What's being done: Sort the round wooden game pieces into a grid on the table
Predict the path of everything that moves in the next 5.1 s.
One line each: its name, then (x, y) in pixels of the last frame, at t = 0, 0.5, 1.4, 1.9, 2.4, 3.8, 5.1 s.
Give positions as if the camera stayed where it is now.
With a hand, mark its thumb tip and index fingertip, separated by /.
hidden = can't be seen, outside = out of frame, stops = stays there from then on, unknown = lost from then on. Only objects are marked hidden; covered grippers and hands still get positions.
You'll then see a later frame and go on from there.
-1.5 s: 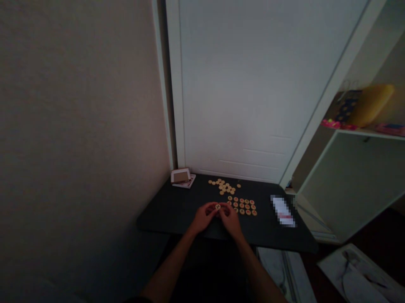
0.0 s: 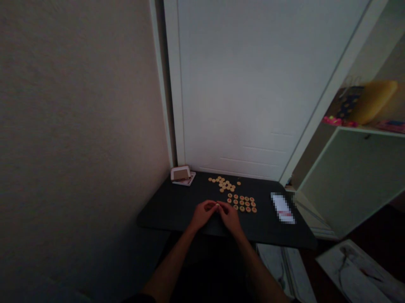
round wooden game piece: (217, 205) (216, 205) (216, 205) (220, 206) (220, 206) (225, 194) (225, 194)
left hand: (217, 206)/(218, 205) (217, 206)/(217, 203) (216, 205)/(217, 202) (221, 204)/(222, 205) (221, 209)/(223, 207) (228, 208)/(228, 205) (230, 210)/(233, 202)
right hand: (219, 207)/(217, 203) (218, 209)/(217, 202) (261, 201)/(260, 197) (262, 200)/(260, 198) stops

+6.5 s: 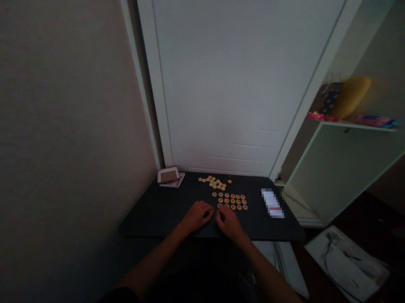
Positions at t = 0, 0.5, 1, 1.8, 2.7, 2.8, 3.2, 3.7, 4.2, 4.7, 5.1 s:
right hand: (220, 215)/(217, 217) (221, 217)/(216, 214) (221, 214)/(218, 211) (218, 213)/(218, 209) (224, 214)/(216, 207) (224, 215)/(215, 207) (223, 216)/(214, 207) (222, 212)/(217, 206) stops

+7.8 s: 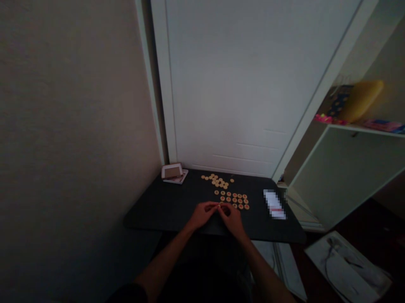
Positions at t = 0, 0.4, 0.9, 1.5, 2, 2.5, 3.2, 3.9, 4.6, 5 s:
right hand: (219, 209)/(219, 207) (222, 207)/(219, 205) (221, 207)/(219, 206) (221, 208)/(219, 204) (221, 209)/(218, 206) (220, 208)/(219, 205) (220, 209)/(220, 208) (224, 206)/(222, 203) (258, 200)/(256, 197) (257, 200)/(255, 199)

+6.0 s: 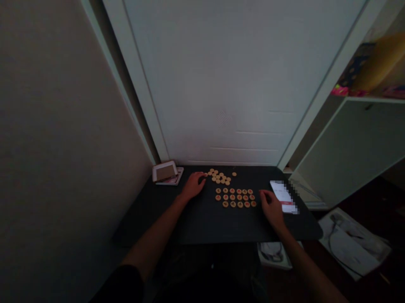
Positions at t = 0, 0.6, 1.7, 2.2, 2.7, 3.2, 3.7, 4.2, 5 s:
round wooden game piece: (234, 174) (234, 174) (217, 207) (213, 209) stops
left hand: (205, 180)/(207, 176) (201, 175)/(203, 172) (209, 194)/(212, 193) (211, 208)/(213, 204) (211, 207)/(212, 207) (212, 207)/(213, 207) (209, 205)/(212, 204) (212, 209)/(213, 205) (212, 210)/(214, 206)
right hand: (262, 193)/(261, 192) (241, 177)/(239, 173) (217, 204)/(213, 202) (213, 208)/(211, 204) (215, 208)/(212, 204) (214, 208)/(212, 207) (213, 207)/(211, 206) (214, 206)/(212, 205) (216, 205)/(214, 205)

